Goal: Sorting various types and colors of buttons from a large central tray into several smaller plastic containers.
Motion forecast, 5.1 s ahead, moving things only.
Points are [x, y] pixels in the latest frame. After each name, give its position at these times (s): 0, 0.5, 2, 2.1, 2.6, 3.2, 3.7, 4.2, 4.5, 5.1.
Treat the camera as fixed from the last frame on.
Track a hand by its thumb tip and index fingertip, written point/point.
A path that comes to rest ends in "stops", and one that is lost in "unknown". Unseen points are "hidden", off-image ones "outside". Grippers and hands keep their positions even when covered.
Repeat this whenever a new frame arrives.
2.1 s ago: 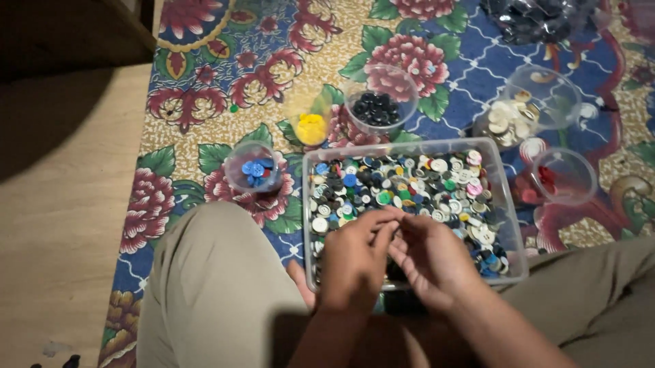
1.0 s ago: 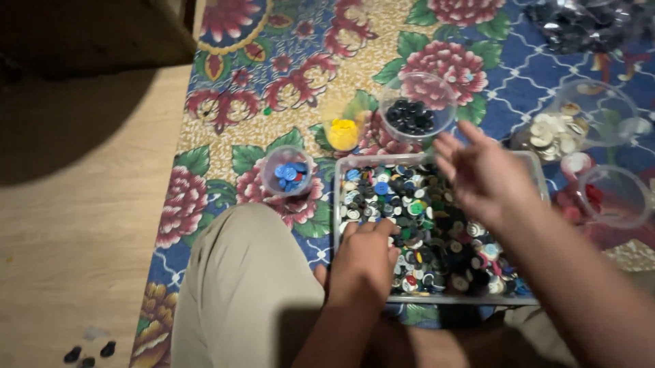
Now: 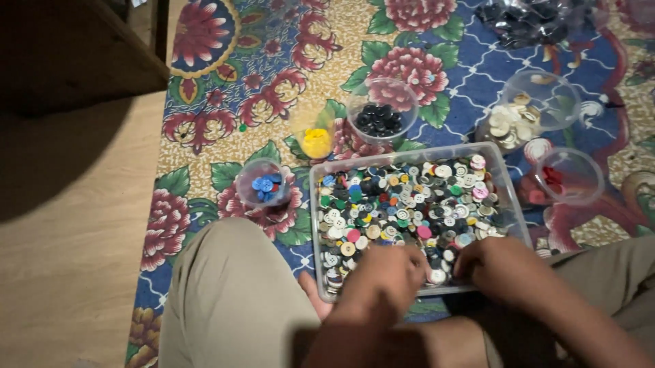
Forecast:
small bunch of black buttons: hidden hidden hidden [442, 224] [445, 216] [443, 195] [435, 193] [400, 122] hidden hidden
left hand: [409, 274]/[423, 284] [393, 243]/[396, 213] [381, 285]/[394, 270] [381, 284]/[391, 270] [394, 278]/[402, 258] [377, 199]/[382, 175] [386, 203]/[388, 189] [379, 222]/[377, 207] [369, 223]/[380, 209] [385, 238]/[382, 227]
right hand: [483, 276]/[463, 279] [504, 220]/[476, 209] [451, 234]/[449, 218] [447, 238]/[445, 219] [446, 228]/[451, 229] [453, 191]/[439, 183] [445, 191]/[430, 182] [424, 110]/[413, 109] [450, 177]/[432, 173] [458, 245]/[450, 229]

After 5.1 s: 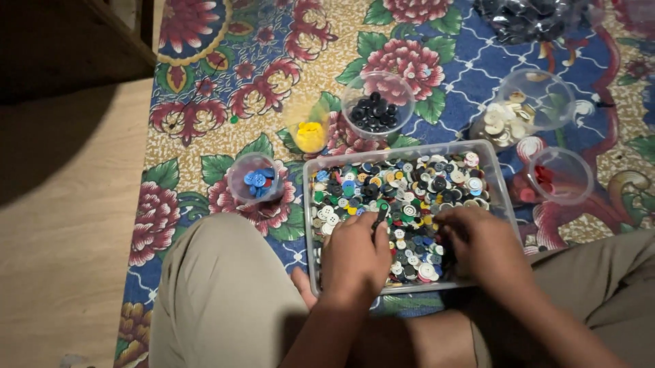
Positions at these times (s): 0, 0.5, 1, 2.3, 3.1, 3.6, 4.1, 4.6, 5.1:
small bunch of white buttons: hidden hidden hidden hidden hidden hidden hidden [430, 254] [459, 227]
left hand: [380, 229]/[376, 218] [393, 256]/[401, 217] [375, 266]/[377, 242] [387, 260]/[388, 240] [415, 281]/[417, 280] [389, 247]/[395, 218] [403, 263]/[404, 246] [410, 259]/[410, 249] [423, 249]/[427, 233]
right hand: [451, 236]/[443, 220] [429, 251]/[407, 221] [445, 194]/[449, 175] [449, 215]/[451, 199] [480, 281]/[449, 279] [481, 222]/[461, 212] [455, 240]/[451, 225] [436, 267]/[432, 245] [466, 229]/[458, 224]

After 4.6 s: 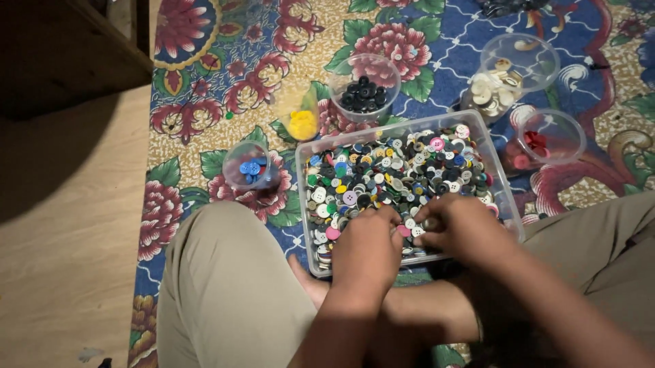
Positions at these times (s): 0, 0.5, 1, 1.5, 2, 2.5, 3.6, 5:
small bunch of white buttons: [418, 232] [444, 204] [482, 203] [441, 218] [473, 168] [502, 78] hidden hidden
left hand: [394, 234]/[395, 226] [408, 225]/[412, 210] [406, 228]/[408, 217] [428, 217]/[435, 204] [423, 227]/[416, 213] [425, 228]/[418, 211] [382, 238]/[357, 201] [305, 230]/[308, 218]
right hand: [425, 244]/[420, 224] [450, 204]/[444, 201] [492, 211]/[468, 186] [453, 203]/[424, 204] [493, 175]/[475, 152] [542, 90]/[538, 74] [432, 245]/[411, 233] [324, 211]/[313, 196]

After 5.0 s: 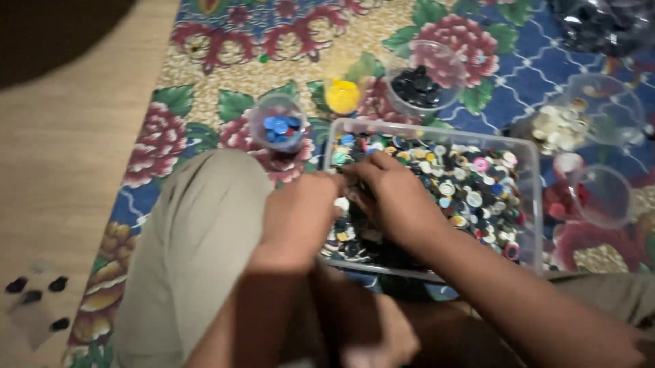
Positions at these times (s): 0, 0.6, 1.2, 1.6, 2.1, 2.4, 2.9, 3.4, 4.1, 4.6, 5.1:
small bunch of cream buttons: hidden [382, 208] [413, 236] [421, 237] [473, 242] [539, 198] [590, 122] hidden hidden hidden hidden
left hand: [333, 212]/[338, 200] [329, 212]/[339, 199] [353, 225]/[355, 219] [406, 237]/[409, 236] [470, 227]/[460, 207] [463, 246]/[456, 228] [464, 251]/[459, 233] [433, 241]/[430, 220] [388, 240]/[388, 217] [399, 226]/[398, 193] [379, 243]/[391, 227]
right hand: [357, 198]/[350, 179] [388, 215]/[386, 210] [422, 230]/[411, 230] [443, 219]/[413, 221] [487, 230]/[466, 219] [579, 196]/[547, 182] outside/[639, 129] [502, 204]/[486, 190] [493, 203]/[490, 172] [454, 243]/[438, 222] [441, 184]/[441, 171]

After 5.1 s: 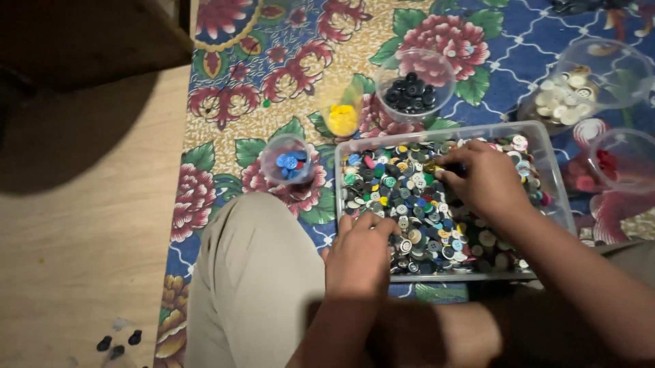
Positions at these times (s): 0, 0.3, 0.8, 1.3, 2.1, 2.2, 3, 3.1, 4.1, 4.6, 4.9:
small bunch of yellow buttons: hidden hidden [477, 218] [480, 203] [484, 179] [484, 182] [492, 188] [491, 187] [419, 192] [324, 120] hidden
left hand: [386, 253]/[396, 235] [391, 245]/[395, 231] [414, 236]/[420, 227] [417, 247]/[409, 230] [405, 223]/[414, 200] [406, 231]/[416, 198] [399, 217]/[405, 212] [416, 215]/[422, 210] [397, 246]/[395, 229] [399, 246]/[399, 233] [396, 240]/[387, 216]
right hand: [444, 179]/[442, 166] [473, 190]/[471, 181] [482, 227]/[481, 221] [457, 187]/[452, 173] [484, 189]/[480, 183] [487, 193]/[480, 181] [505, 195]/[489, 181] [506, 196]/[488, 179] [436, 190]/[421, 181] [359, 82]/[341, 95] [403, 121]/[381, 109]

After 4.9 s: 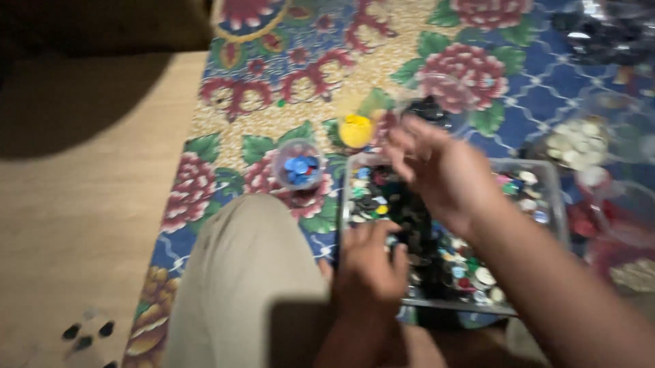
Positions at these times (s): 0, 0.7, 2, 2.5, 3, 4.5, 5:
small bunch of yellow buttons: hidden hidden hidden [391, 222] [395, 231] [339, 122] hidden
left hand: [401, 251]/[394, 227] [378, 244]/[383, 230] [357, 225]/[353, 220] [366, 238]/[356, 231] [379, 246]/[366, 244] [373, 224]/[375, 225] [392, 262]/[387, 237]
right hand: [424, 136]/[400, 122] [490, 258]/[457, 233] [405, 234]/[399, 220] [398, 227]/[395, 221] [403, 241]/[401, 233] [371, 106]/[359, 99] [420, 256]/[397, 236]

